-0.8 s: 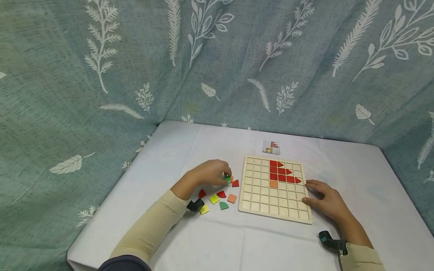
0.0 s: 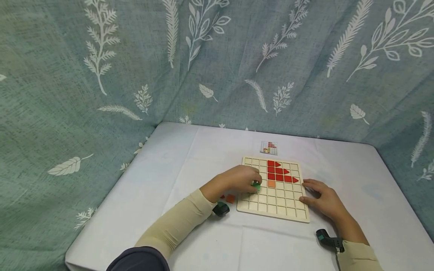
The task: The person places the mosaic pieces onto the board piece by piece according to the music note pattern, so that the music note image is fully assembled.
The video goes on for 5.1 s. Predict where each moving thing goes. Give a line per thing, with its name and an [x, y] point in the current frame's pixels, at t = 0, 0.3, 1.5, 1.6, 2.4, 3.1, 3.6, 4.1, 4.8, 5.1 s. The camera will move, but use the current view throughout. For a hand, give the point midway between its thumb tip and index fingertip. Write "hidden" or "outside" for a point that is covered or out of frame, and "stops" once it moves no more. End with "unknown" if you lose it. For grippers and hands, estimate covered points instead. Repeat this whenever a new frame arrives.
green square tile: [256, 185] [267, 189] [273, 189] stops
orange square tile: [231, 199] [231, 199] [231, 199] [231, 199] [231, 199] [231, 199] [231, 199] [231, 198] [236, 192] [245, 194]
left hand: [249, 188] [259, 190] [266, 192] [265, 192] [264, 192] [246, 184] [228, 185] [222, 198] [230, 192] [239, 193]

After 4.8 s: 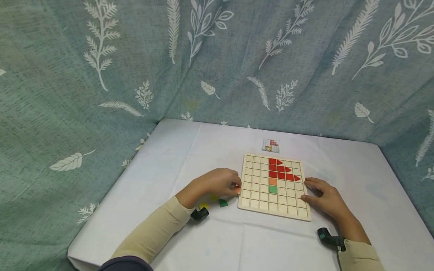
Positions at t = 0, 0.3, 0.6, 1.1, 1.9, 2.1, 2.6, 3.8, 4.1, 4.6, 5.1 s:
orange square tile: [237, 191] [247, 193] [256, 194] [267, 196] [275, 197] stops
left hand: [231, 190] [240, 192] [249, 195] [257, 197] [264, 197] [267, 198] [267, 199] [264, 198] [263, 198] [255, 194] [238, 182]

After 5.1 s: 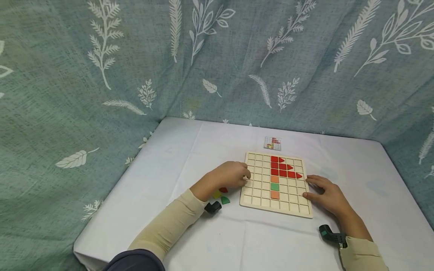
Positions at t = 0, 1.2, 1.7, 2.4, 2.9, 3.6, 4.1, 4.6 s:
red quarter-circle tile: hidden [236, 179] [235, 180] [243, 182] [263, 194] [273, 204] stops
left hand: [240, 180] [228, 180] [226, 180] [235, 183] [253, 195] [264, 205] stops

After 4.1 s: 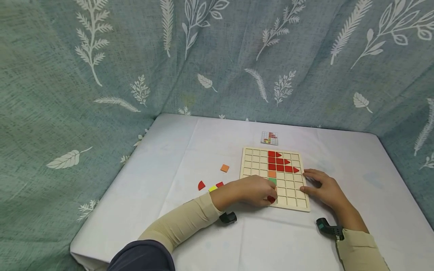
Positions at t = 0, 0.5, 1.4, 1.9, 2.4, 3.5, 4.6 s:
left hand: [262, 201] [262, 200] [265, 200] [264, 199] [260, 198] [224, 180] [216, 182]

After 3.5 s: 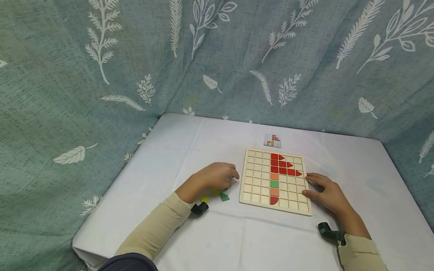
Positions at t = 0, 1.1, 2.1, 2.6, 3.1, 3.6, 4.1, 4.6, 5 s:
red quarter-circle tile: hidden hidden [236, 177] [257, 179] [267, 182] stops
left hand: [227, 180] [219, 183] [228, 177] [249, 182] [259, 184] [259, 185] [257, 184] [248, 178] [228, 170]

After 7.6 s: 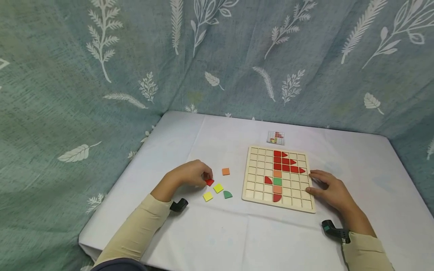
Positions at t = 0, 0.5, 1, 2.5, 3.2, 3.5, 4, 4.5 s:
red quarter-circle tile: [210, 182] [212, 179] [232, 172] [262, 179] stops
left hand: [200, 182] [206, 180] [225, 174] [254, 179] [247, 175] [231, 169] [219, 170] [215, 172]

